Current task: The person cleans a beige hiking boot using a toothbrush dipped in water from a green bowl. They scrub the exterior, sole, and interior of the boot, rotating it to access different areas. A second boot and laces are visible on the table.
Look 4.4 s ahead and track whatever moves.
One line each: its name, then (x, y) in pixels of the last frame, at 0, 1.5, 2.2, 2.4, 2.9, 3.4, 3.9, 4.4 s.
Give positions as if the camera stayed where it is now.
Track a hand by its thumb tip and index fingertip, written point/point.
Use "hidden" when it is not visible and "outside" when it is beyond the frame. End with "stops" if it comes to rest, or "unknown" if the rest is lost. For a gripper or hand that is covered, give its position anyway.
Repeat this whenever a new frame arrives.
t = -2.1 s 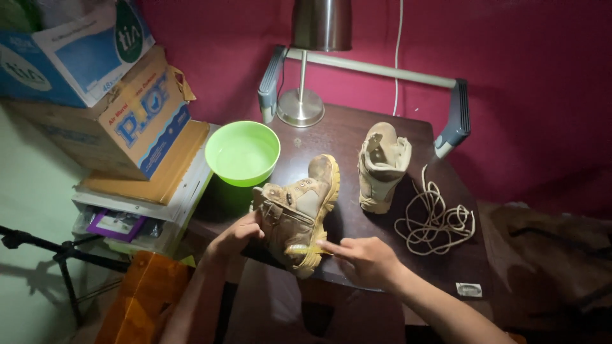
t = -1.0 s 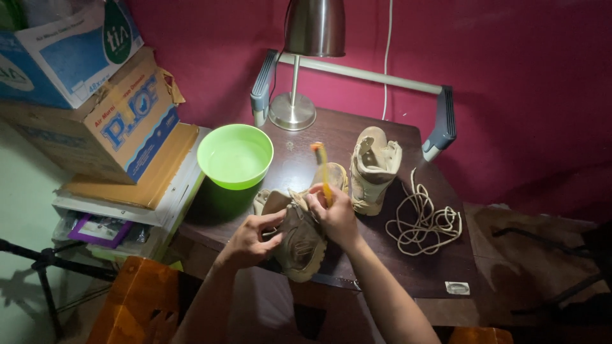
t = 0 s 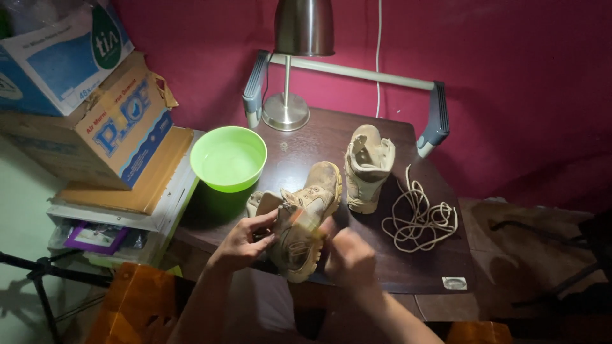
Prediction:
yellow toothbrush: (312, 232) (321, 222) (314, 227) (329, 207) (305, 220) (311, 239) (423, 250) hidden
right hand: (340, 237)/(328, 223) (326, 236)/(319, 220) (335, 239)/(326, 223) (339, 228)/(334, 222) (329, 241)/(314, 224) (334, 237)/(326, 236) (438, 273)/(420, 268) outside

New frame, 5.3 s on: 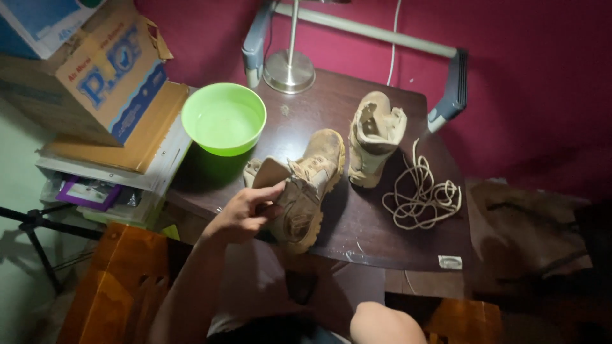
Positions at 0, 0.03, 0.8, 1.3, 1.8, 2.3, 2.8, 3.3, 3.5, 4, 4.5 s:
beige hiking boot: (300, 188) (300, 189) (303, 187) (301, 194) (302, 187) (302, 192) (299, 191) (293, 186) (292, 184) (286, 186) (280, 185)
yellow toothbrush: hidden hidden (307, 217) (330, 185) (308, 200) (328, 192) (313, 206) (299, 219) (312, 204) (326, 188) (307, 221)
left hand: (279, 211)/(295, 186) (277, 211)/(293, 186) (279, 215)/(296, 188) (277, 212)/(292, 182) (272, 216)/(290, 183) (277, 213)/(290, 183) (273, 211)/(284, 176) (266, 205)/(278, 185) (261, 198)/(270, 190) (265, 192)/(261, 205) (262, 192)/(261, 199)
right hand: (389, 319)/(405, 329) (403, 319)/(423, 325) (325, 220)/(319, 230) (335, 210)/(329, 203) (320, 224)/(311, 209) (332, 214)/(330, 195) (335, 209)/(330, 198) (323, 227)/(308, 218) (330, 222)/(314, 208) (342, 212)/(323, 194) (335, 225)/(315, 213)

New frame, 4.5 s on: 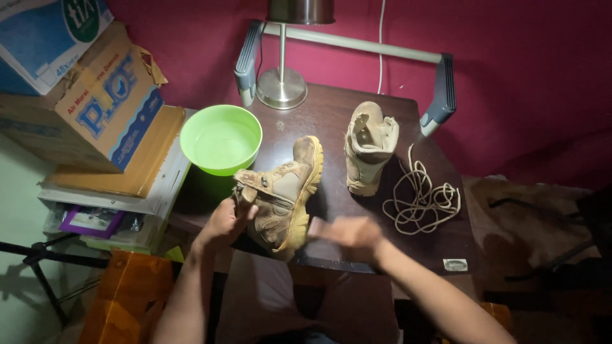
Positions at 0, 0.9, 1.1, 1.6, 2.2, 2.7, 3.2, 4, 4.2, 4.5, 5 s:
yellow toothbrush: (310, 231) (300, 267) (331, 197) (319, 188) (335, 158) (327, 180) (297, 219) (336, 183) (359, 150) (346, 168) (355, 162)
left hand: (264, 207)/(263, 213) (252, 207)/(237, 216) (250, 207)/(242, 219) (249, 207)/(242, 220) (272, 216)/(253, 213) (274, 228)/(275, 205) (262, 228)/(264, 208) (271, 250)/(280, 247) (270, 250)/(291, 229) (271, 249)/(295, 227) (279, 248)/(305, 221)
right hand: (338, 234)/(317, 224) (339, 262)/(310, 253) (355, 228)/(333, 202) (343, 209)/(324, 189) (353, 193)/(330, 168) (345, 206)/(330, 182) (322, 225)/(317, 207) (363, 190)/(352, 172) (376, 184)/(359, 159) (370, 197)/(355, 170) (369, 192)/(357, 168)

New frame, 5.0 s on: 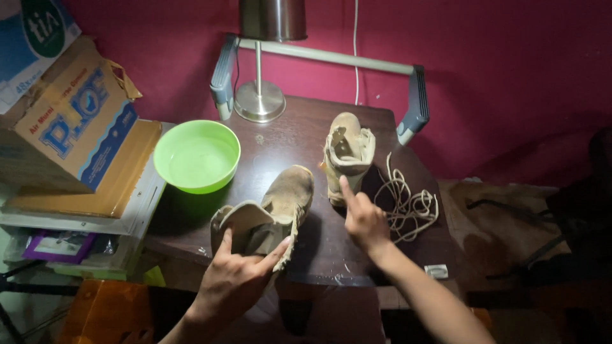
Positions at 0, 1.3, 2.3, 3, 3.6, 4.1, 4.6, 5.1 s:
beige hiking boot: (268, 220) (274, 240) (277, 244) (273, 240) stops
yellow toothbrush: (336, 177) (306, 230) (323, 254) (325, 244) (319, 248) (328, 220) (324, 269) (316, 256)
left hand: (262, 268)/(287, 239) (313, 303)/(280, 291) (289, 311)/(284, 291) (292, 307)/(278, 307) (310, 333)/(278, 307) (312, 336)/(284, 309) (312, 334)/(288, 308) (283, 289)/(285, 283)
right hand: (351, 206)/(338, 182) (344, 273)/(314, 233) (364, 292)/(330, 255) (372, 266)/(328, 242) (368, 259)/(325, 243) (372, 247)/(332, 232) (379, 273)/(329, 260) (369, 263)/(318, 248)

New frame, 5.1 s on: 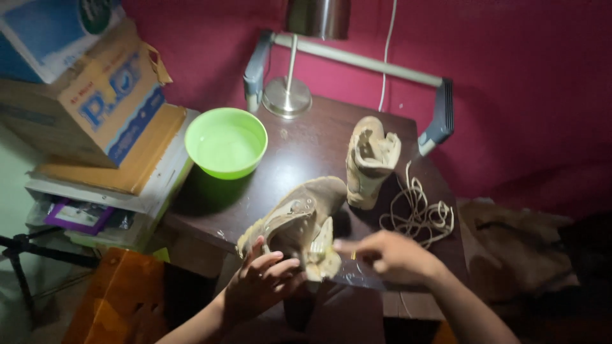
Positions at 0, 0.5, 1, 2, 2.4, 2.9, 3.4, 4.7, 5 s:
beige hiking boot: (295, 226) (297, 226) (300, 229) (301, 226) (304, 225) (300, 219) (300, 215) (294, 213) (290, 207)
yellow toothbrush: (332, 248) (340, 219) (343, 228) (339, 240) (333, 215) (358, 188) (348, 183) (338, 185) (339, 192)
left hand: (298, 277)/(301, 270) (291, 269)/(281, 262) (280, 270)/(279, 263) (276, 255)/(276, 255) (275, 255)/(275, 257) (297, 258)/(268, 244) (295, 257)/(267, 242) (286, 252)/(259, 235) (282, 242)/(250, 223)
right hand: (384, 260)/(334, 241) (384, 245)/(345, 220) (385, 258)/(347, 235) (388, 267)/(346, 238) (376, 236)/(342, 214) (375, 220)/(360, 197) (374, 221)/(349, 195) (360, 212)/(341, 190) (366, 219)/(348, 195)

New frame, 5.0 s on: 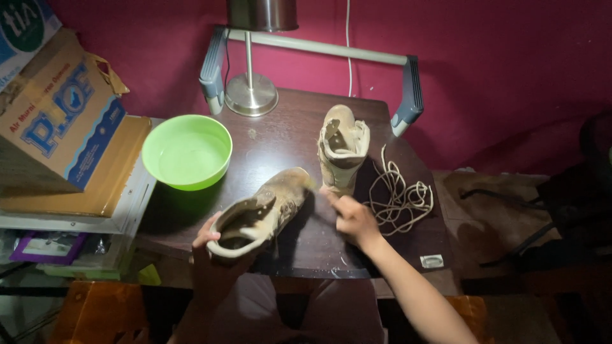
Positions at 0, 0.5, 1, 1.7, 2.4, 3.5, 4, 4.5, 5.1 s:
beige hiking boot: (260, 214) (264, 217) (266, 227) (258, 223) (258, 231) (260, 233) (265, 237) (264, 236) (259, 242)
yellow toothbrush: (315, 188) (305, 199) (317, 175) (291, 203) (300, 181) (303, 184) (312, 178) (311, 176) (288, 202)
left hand: (256, 252)/(218, 239) (262, 255)/(225, 253) (253, 276)/(255, 277) (254, 272)/(233, 271) (256, 279)/(259, 283) (275, 301)/(264, 290) (279, 297)/(281, 296) (278, 301)/(278, 296) (281, 296)/(281, 291)
right hand: (346, 212)/(323, 191) (341, 221)/(316, 198) (339, 201)/(318, 180) (329, 205)/(302, 198) (325, 203)/(302, 187) (326, 212)/(309, 186) (330, 204)/(317, 180) (328, 201)/(314, 179) (317, 235)/(292, 205)

